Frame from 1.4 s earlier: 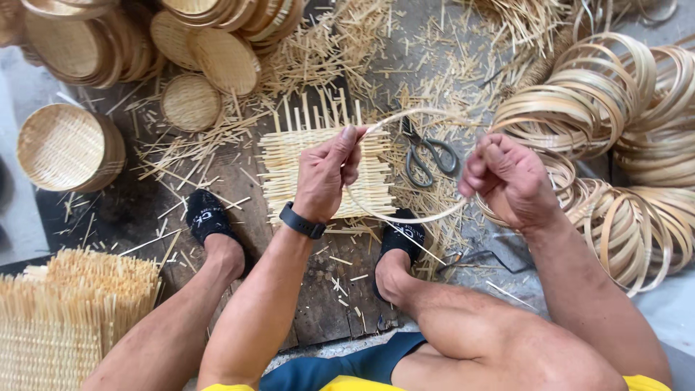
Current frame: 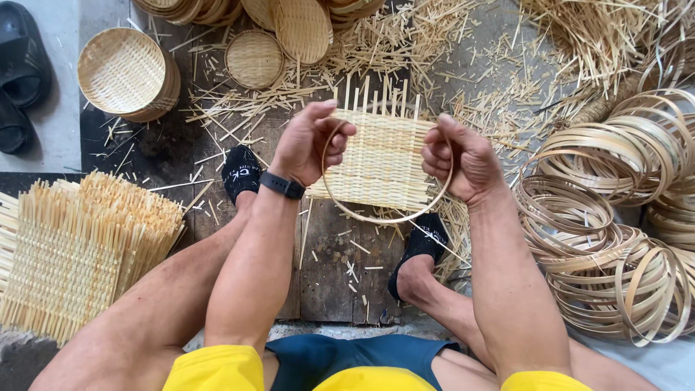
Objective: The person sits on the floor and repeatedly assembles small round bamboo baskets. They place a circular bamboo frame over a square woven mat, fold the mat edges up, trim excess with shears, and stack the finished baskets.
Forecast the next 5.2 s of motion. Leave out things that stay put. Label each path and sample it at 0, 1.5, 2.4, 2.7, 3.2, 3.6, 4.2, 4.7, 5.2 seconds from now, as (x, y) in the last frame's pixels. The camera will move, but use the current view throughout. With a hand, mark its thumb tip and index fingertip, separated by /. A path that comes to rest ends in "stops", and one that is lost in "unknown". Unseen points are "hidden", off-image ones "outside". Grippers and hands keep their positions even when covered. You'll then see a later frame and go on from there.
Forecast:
thin bamboo hoop: (388, 165) (362, 163) (361, 162) (364, 165) (366, 167) (366, 172) (369, 169) (368, 179) (362, 177)
woven bamboo mat: (375, 157) (375, 157) (375, 157) (375, 157) (375, 157) (368, 161) (371, 160) (369, 174) (363, 174)
left hand: (330, 106)/(337, 124) (326, 152)/(308, 141) (325, 152)/(318, 148) (327, 153)/(324, 151) (330, 155)/(325, 153) (342, 140)/(337, 134) (371, 130)/(370, 129) (372, 128)/(363, 136) (368, 113)/(364, 128)
right hand: (448, 116)/(434, 141) (404, 159)/(422, 151) (402, 163)/(409, 158) (404, 165)/(408, 161) (407, 166)/(411, 162) (377, 181)/(393, 143) (371, 162)/(370, 139) (380, 134)/(377, 137) (383, 124)/(378, 143)

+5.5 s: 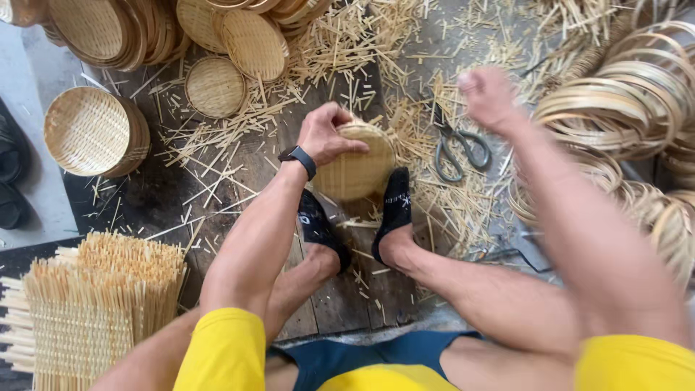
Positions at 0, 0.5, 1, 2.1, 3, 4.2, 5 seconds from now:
dark metal shears: (452, 138) (447, 133) (449, 150) (406, 153) stops
left hand: (366, 146)/(347, 122) (343, 206)/(345, 198) (376, 176)/(353, 135) (370, 198)/(355, 147) (365, 204)/(358, 148) (373, 194)/(357, 146) (380, 190)/(364, 142)
right hand: (463, 81)/(470, 99) (450, 160)/(462, 148) (443, 174)/(450, 163) (419, 159)/(431, 148) (424, 156)/(435, 150) (420, 161)/(434, 151) (420, 165)/(438, 149)

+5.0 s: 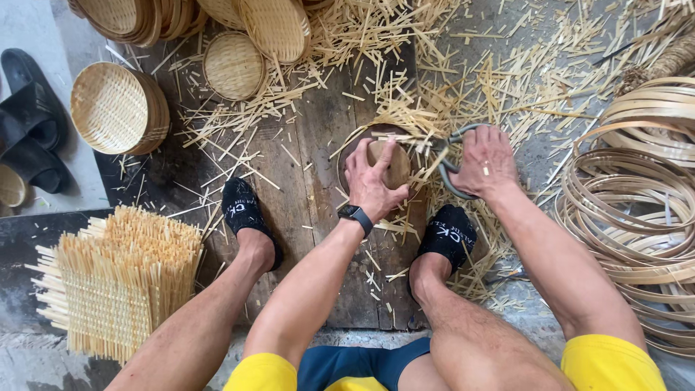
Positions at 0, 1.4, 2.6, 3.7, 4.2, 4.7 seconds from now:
thin bamboo hoop: (380, 168) (377, 171) (382, 185) (396, 176) (394, 172) (405, 176)
woven bamboo mat: (382, 167) hidden hidden hidden hidden (403, 174)
round wooden mold: (383, 166) (380, 168) (379, 184) (393, 174) (394, 170) (414, 189)
dark metal shears: (443, 150) (504, 119) stops
left hand: (405, 191)/(392, 137) (401, 190)/(385, 147) (347, 164)/(341, 160) (371, 204)/(371, 197) (368, 199)/(364, 187) (385, 169)/(383, 155)
right hand: (456, 163)/(480, 147) (486, 145)/(524, 140) (439, 173)/(441, 167) (422, 200)/(420, 195) (424, 189)/(436, 181) (401, 196)/(425, 178)

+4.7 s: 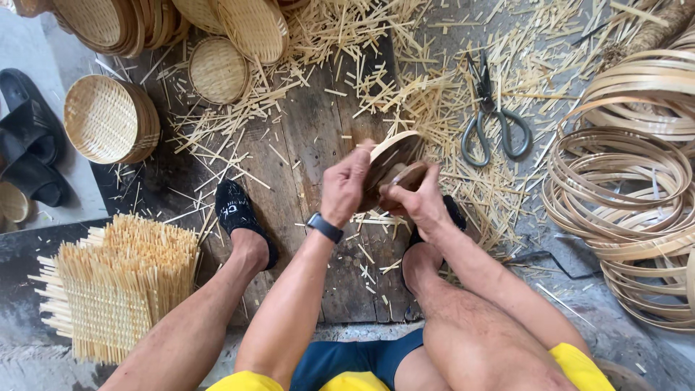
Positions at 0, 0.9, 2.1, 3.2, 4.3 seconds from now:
thin bamboo hoop: (389, 165) (335, 150) (89, 98) (88, 109) (88, 109)
woven bamboo mat: (387, 163) (335, 150) (89, 98) (88, 109) (88, 109)
round wooden mold: (400, 178) (456, 164) (466, 161) (393, 137) (374, 134)
woven bamboo mat: (105, 304) (105, 304) (105, 304) (97, 286) (125, 242)
left hand: (369, 160)/(367, 147) (304, 175)/(309, 172) (141, 142)/(143, 127) (146, 291)/(115, 289) (184, 258)/(139, 250)
right hand: (387, 185)/(412, 167) (464, 180)/(460, 154) (477, 174)/(487, 139) (421, 149)/(416, 143) (417, 167)/(408, 170)

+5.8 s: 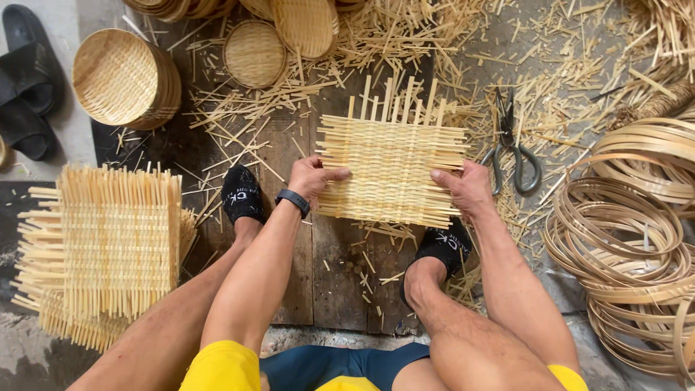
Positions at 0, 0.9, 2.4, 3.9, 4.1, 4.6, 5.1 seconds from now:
thin bamboo hoop: hidden hidden hidden (638, 221) (568, 176) (534, 237) (486, 316)
thin bamboo hoop: hidden hidden hidden (693, 254) outside hidden hidden
left hand: (347, 171)/(339, 164) (374, 221)/(395, 185) (380, 205)/(382, 167) (557, 239)/(574, 221) (510, 215)/(529, 198) (468, 224)/(493, 214) (448, 161)/(458, 227)
right hand: (432, 175)/(434, 164) (432, 180)/(435, 169) outside (641, 325)/(659, 328) outside (626, 300)/outside (461, 249)/(464, 238)

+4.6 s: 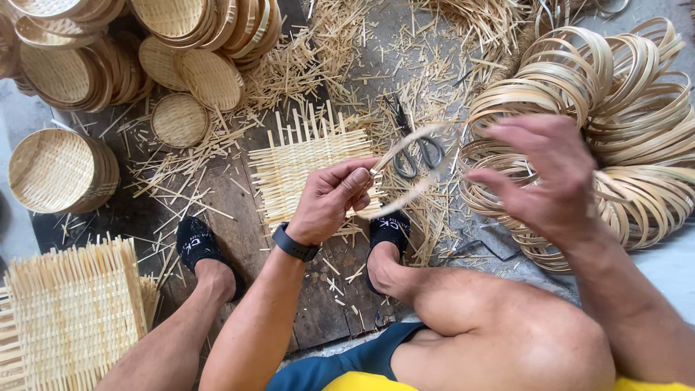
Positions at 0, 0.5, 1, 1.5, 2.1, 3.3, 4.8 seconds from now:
thin bamboo hoop: (410, 168) (390, 230) (364, 190) (341, 182) (317, 165) (319, 178) (328, 180)
left hand: (364, 175)/(379, 163) (325, 129)/(354, 177) (295, 137)/(330, 157) (277, 127)/(288, 152) (245, 131)/(261, 153) (280, 185)/(274, 183) (317, 151)/(317, 149)
right hand: (472, 182)/(497, 140) (354, 186)/(351, 175) (340, 149)/(342, 109) (375, 105)/(365, 131) (370, 125)/(361, 131) (355, 165)/(357, 160) (311, 213)/(297, 188)

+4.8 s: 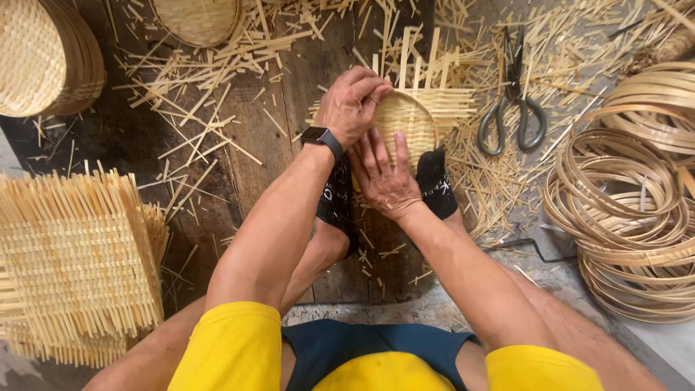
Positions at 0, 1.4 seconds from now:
woven bamboo mat: (391, 125) (426, 177)
left hand: (386, 89)/(386, 85) (382, 151)/(398, 142)
right hand: (357, 170)/(350, 140) (586, 157)/(583, 149)

